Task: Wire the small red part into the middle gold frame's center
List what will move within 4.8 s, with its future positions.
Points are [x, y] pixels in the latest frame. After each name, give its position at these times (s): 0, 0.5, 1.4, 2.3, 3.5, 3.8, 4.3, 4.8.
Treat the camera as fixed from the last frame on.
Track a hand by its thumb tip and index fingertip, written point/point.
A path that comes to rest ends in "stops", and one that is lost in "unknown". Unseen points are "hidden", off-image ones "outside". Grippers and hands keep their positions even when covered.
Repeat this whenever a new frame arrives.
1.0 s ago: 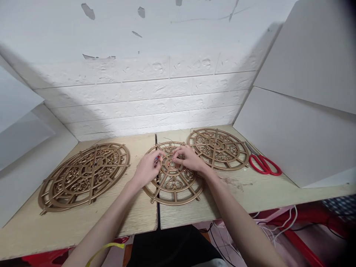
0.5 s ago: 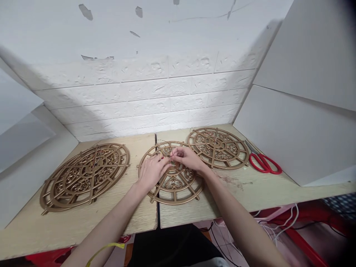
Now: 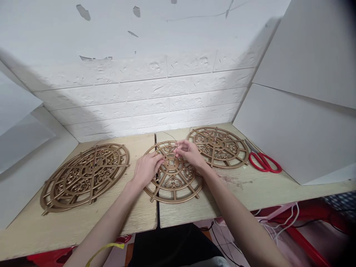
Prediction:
left hand: [163, 160]/[164, 161] [160, 160]/[161, 161] [160, 154]/[159, 158] [161, 154]/[162, 156] [164, 153]/[164, 156] stops
right hand: [175, 150]/[176, 145] [174, 149]/[181, 137] [166, 161]/[166, 164] [169, 156]/[165, 157] [167, 161]/[165, 162] stops

